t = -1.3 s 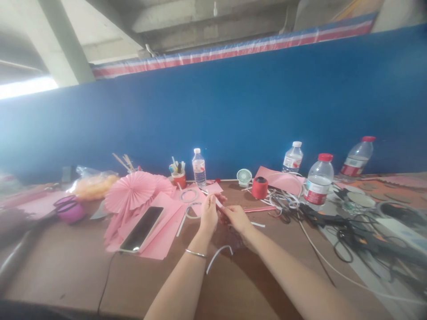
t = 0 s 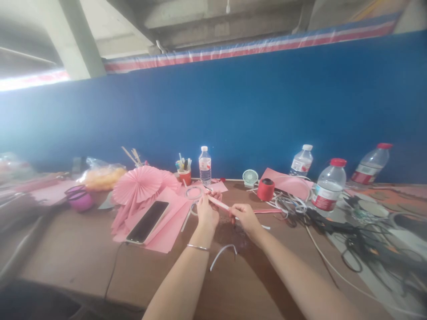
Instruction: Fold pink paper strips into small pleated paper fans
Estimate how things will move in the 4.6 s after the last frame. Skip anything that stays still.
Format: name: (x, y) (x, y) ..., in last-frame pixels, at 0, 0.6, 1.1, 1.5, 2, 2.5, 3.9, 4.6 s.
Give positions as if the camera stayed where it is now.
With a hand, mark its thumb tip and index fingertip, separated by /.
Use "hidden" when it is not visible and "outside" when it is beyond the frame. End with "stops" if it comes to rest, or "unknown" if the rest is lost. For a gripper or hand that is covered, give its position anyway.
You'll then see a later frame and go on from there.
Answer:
pleated pink paper fan: (219, 204) (219, 202) (219, 209) (222, 204) (227, 197) (230, 201) stops
left hand: (206, 193)/(210, 192) (207, 190)/(211, 191) (207, 190)/(212, 192) (212, 190)/(218, 189) (227, 199)/(227, 193) (232, 202)/(235, 200) stops
right hand: (229, 209)/(230, 218) (228, 207)/(237, 220) (229, 210)/(222, 200) (226, 208)/(226, 213) (237, 202)/(235, 197) (236, 200)/(233, 202) stops

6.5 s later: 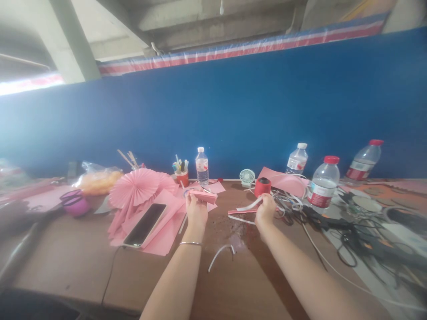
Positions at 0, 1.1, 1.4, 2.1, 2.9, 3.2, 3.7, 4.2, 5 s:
pleated pink paper fan: (204, 196) (214, 198) stops
left hand: (193, 191)/(194, 193) (203, 191)/(203, 190) (204, 191)/(203, 190) (205, 192)/(205, 190) (203, 191)/(203, 189) (202, 191)/(202, 190) (206, 192)/(208, 190) (208, 192)/(209, 192) (204, 193)/(206, 192)
right hand: (264, 196)/(261, 200) (228, 205)/(228, 205) (229, 204)/(229, 204) (230, 205)/(231, 201) (228, 205)/(228, 208) (232, 201)/(230, 206) (227, 209)/(226, 203) (228, 210)/(228, 206) (228, 207)/(224, 204)

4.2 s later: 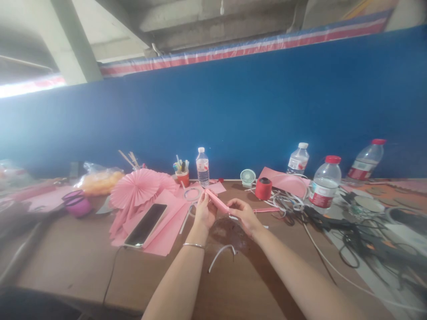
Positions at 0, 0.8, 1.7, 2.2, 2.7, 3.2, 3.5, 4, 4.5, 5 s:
pleated pink paper fan: (218, 202) (215, 200) (212, 200) (218, 203) (222, 207) (225, 198) stops
narrow pink paper strip: (264, 210) (264, 210) (264, 210) (256, 203) (252, 206) (247, 204) (243, 204) (239, 204) stops
left hand: (208, 193)/(210, 192) (204, 193)/(206, 192) (203, 193)/(202, 193) (209, 193)/(208, 191) (218, 195)/(219, 192) (224, 197)/(224, 193) (225, 197)/(225, 193) (229, 200)/(230, 195) (231, 201)/(232, 196) (226, 198)/(227, 196)
right hand: (229, 210)/(229, 206) (228, 207)/(224, 204) (241, 202)/(238, 200) (245, 199)/(241, 200) (240, 201)/(236, 196) (236, 195)/(231, 198) (238, 194)/(232, 199) (231, 199)/(229, 201) (232, 197)/(233, 200) (230, 199)/(229, 202)

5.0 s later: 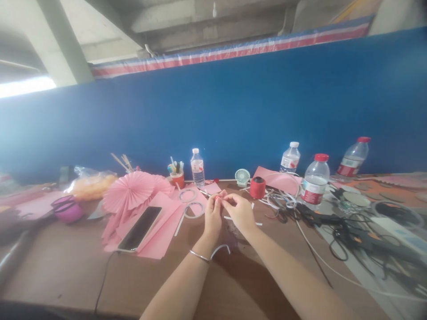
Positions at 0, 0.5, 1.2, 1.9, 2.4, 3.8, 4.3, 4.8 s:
pleated pink paper fan: (221, 197) (216, 201) (217, 203) (212, 208) (211, 208) (212, 209) (224, 196) (228, 206)
narrow pink paper strip: (231, 207) (227, 207) (228, 210) (230, 222) (229, 225) (227, 228) (236, 217) (247, 211)
left hand: (220, 198)/(221, 196) (210, 195)/(212, 194) (212, 196)/(214, 197) (203, 193)/(206, 198) (203, 194)/(204, 196) (205, 194)/(209, 195) (205, 193)/(211, 191) (200, 210)/(203, 208)
right hand: (223, 200)/(223, 202) (223, 203)/(225, 211) (225, 203)/(229, 213) (219, 210)/(226, 220) (218, 213)/(226, 219) (215, 215)/(223, 226) (226, 203)/(227, 206) (238, 207)/(239, 207)

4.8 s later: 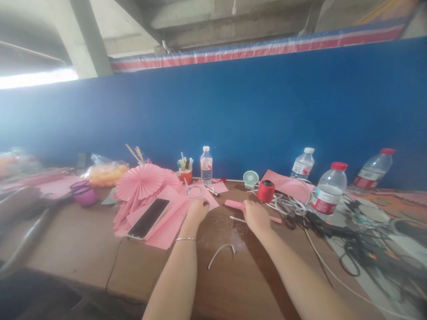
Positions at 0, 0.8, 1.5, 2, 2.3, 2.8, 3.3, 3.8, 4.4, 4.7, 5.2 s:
pleated pink paper fan: (236, 205) (232, 205) (232, 205) (232, 205) (232, 205) (232, 205) (232, 205) (232, 205) (232, 203) (229, 201) (229, 195)
narrow pink paper strip: (254, 212) (254, 219) (254, 219) (254, 219) (254, 219) (254, 219) (254, 219) (254, 219) (246, 216) (244, 211) (240, 209)
thin white tape roll: (199, 206) (230, 199) (230, 198) (228, 197) (229, 199) (216, 203) (221, 200) (217, 203) (199, 204) stops
left hand: (207, 207)/(210, 205) (228, 201)/(226, 195) (233, 206)/(233, 195) (232, 209)/(233, 211) (231, 205)/(230, 210) (225, 199)/(226, 204) (225, 204)/(227, 206) (218, 199)/(221, 204) (212, 204)/(212, 197) (221, 210)/(221, 199) (219, 199)/(218, 194)
right hand: (245, 208)/(246, 208) (234, 204)/(235, 195) (236, 204)/(234, 197) (238, 202)/(237, 200) (242, 199)/(241, 202) (264, 180)/(270, 177) (231, 202)/(229, 201) (233, 205)/(231, 207) (238, 214)/(242, 195) (242, 209)/(238, 196) (244, 203)/(246, 188)

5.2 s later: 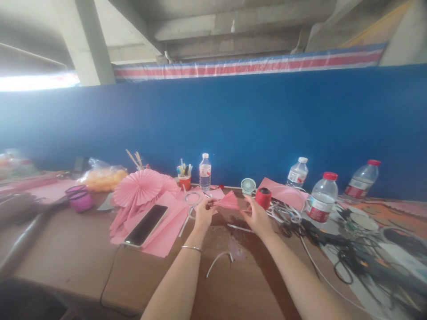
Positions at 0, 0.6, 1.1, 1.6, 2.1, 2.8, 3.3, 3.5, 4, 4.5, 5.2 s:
pleated pink paper fan: (228, 202) (232, 206) (220, 208) (226, 208) (229, 208) (232, 209) (233, 209) (232, 209) (233, 211) (232, 206) (233, 209)
narrow pink paper strip: (239, 216) (235, 240) (230, 225) (234, 218) (236, 212) (238, 213) (239, 212) (239, 210) (240, 212) (242, 206) (242, 208)
left hand: (218, 206)/(217, 201) (218, 200)/(218, 193) (213, 197)/(210, 194) (220, 201)/(217, 197) (230, 205)/(231, 204) (231, 206)/(233, 205) (234, 209)/(234, 206) (231, 209)/(231, 204) (232, 211)/(228, 203) (222, 203)/(219, 200) (225, 204)/(222, 200)
right hand: (243, 210)/(245, 195) (241, 203)/(250, 188) (226, 219)/(228, 201) (233, 208)/(229, 205) (232, 207)/(233, 208) (235, 208)/(236, 210) (235, 209)/(236, 211) (234, 209)/(237, 207) (235, 211)/(236, 211) (242, 207)/(243, 214) (243, 208)/(244, 212)

